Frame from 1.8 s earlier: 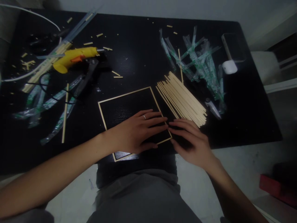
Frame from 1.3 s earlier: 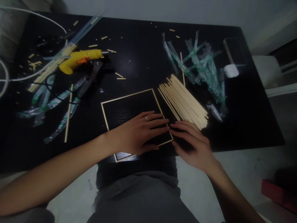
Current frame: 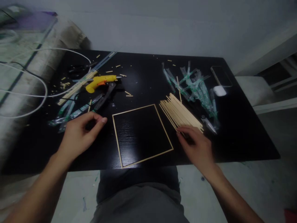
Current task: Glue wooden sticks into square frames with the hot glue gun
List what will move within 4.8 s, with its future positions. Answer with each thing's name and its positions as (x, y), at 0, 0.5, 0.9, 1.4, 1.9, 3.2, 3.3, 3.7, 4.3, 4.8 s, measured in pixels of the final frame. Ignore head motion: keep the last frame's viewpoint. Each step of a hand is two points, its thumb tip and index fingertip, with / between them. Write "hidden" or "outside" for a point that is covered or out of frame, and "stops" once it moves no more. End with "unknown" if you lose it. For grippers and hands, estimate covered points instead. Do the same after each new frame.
thin wooden stick: hidden (167, 117) (162, 117) (131, 136) (132, 136) (131, 138) (128, 139) (124, 140) stops
left hand: (106, 120)/(104, 123) (103, 130)/(101, 135) (105, 131)/(104, 137) (104, 122)/(110, 116) (107, 118)/(113, 116) (114, 142)/(117, 133) (115, 145)/(118, 133) (116, 147)/(117, 133) (116, 147)/(118, 134) (93, 98)/(93, 96)
right hand: (179, 133)/(176, 131) (173, 124)/(171, 122) (162, 124)/(160, 118) (134, 138)/(126, 131) (126, 133)/(123, 123) (130, 140)/(124, 137) (127, 141)/(122, 137) (123, 141)/(117, 139) (124, 145)/(120, 142) (123, 140)/(122, 138)

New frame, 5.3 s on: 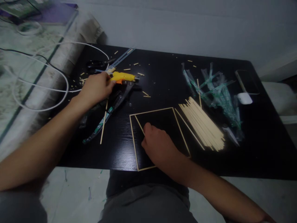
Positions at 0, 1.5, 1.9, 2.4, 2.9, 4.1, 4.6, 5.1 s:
yellow hot glue gun: (119, 77) (114, 106) (118, 107) (119, 105) (120, 104) (103, 76) (120, 87) (120, 88)
thin wooden stick: (145, 138) (151, 134) (151, 135) hidden hidden (151, 134) (150, 137) (150, 137)
left hand: (117, 80)/(109, 81) (118, 117)/(102, 115) (124, 117)/(106, 113) (125, 115)/(105, 112) (123, 114)/(104, 111) (112, 84)/(91, 94) (124, 88)/(116, 100) (131, 138)/(131, 132)
right hand: (150, 137)/(144, 135) (131, 138)/(128, 122) (132, 138)/(128, 122) unknown

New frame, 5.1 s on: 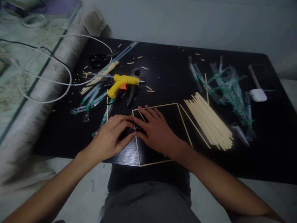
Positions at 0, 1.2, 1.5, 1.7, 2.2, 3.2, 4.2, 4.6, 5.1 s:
thin wooden stick: (152, 133) (145, 136) (143, 137) (142, 137) (142, 136) (142, 136) (141, 136) stops
left hand: (133, 132)/(134, 127) (134, 141)/(137, 132) (133, 141)/(137, 132) (133, 140)/(137, 133) (134, 142)/(138, 133) (141, 161)/(137, 132) stops
right hand: (135, 131)/(131, 116) (143, 131)/(146, 134) (142, 131)/(143, 134) (141, 130)/(141, 134) (151, 154)/(146, 153) (153, 154)/(141, 156) (153, 154)/(142, 157) (152, 154)/(141, 157) (147, 155)/(140, 158)

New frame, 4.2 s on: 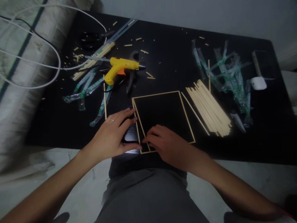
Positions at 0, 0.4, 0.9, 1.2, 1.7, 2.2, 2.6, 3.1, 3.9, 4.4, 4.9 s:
thin wooden stick: (142, 125) (141, 125) (139, 125) (138, 125) (138, 125) (138, 125) (138, 125) (138, 125) (138, 126) (149, 123) (161, 129)
left hand: (142, 147)/(136, 121) (142, 147)/(137, 120) (141, 147)/(137, 120) (142, 147)/(139, 117) (141, 147)/(139, 118) (141, 147)/(139, 118) (142, 147)/(139, 118) (142, 147)/(139, 118) (142, 147)/(138, 114) stops
right hand: (154, 141)/(143, 145) (153, 141)/(142, 145) (148, 143)/(141, 146) (146, 143)/(141, 147) (146, 146)/(140, 147) (144, 146)/(140, 147) (144, 144)/(138, 140) (143, 143)/(135, 134) (142, 139)/(136, 129) (155, 131)/(146, 124) (181, 133)/(167, 130)

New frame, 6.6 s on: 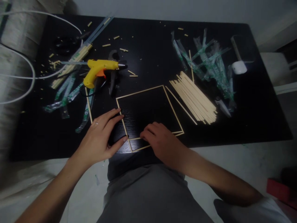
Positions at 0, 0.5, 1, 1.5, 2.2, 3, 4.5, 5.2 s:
right hand: (149, 136)/(142, 139) (150, 137)/(143, 140) (150, 138)/(143, 141) (151, 139)/(143, 142) (151, 140)/(143, 142) (150, 135)/(142, 137) (134, 150)/(132, 144) (134, 151)/(132, 144)

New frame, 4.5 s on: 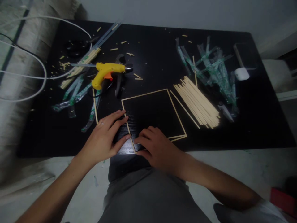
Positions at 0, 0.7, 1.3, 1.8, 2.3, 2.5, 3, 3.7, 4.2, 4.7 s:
thin wooden stick: (160, 139) (160, 139) (160, 139) (160, 139) (159, 137) (159, 137) (160, 140) (161, 142) (161, 143) (162, 145)
left hand: (128, 135)/(129, 119) (128, 135)/(128, 119) (128, 135)/(129, 119) (128, 135)/(129, 120) (128, 135)/(129, 120) (127, 135)/(129, 120) (128, 135)/(129, 120) (128, 135)/(129, 120) (127, 136)/(132, 124) (138, 155)/(138, 152)
right hand: (138, 151)/(135, 145) (137, 152)/(135, 145) (142, 142)/(138, 144) (145, 142)/(138, 143) (143, 139)/(138, 140) (143, 139)/(137, 140) (144, 146)/(136, 147) (144, 150)/(137, 152) (144, 148)/(138, 152) (158, 141)/(154, 141)

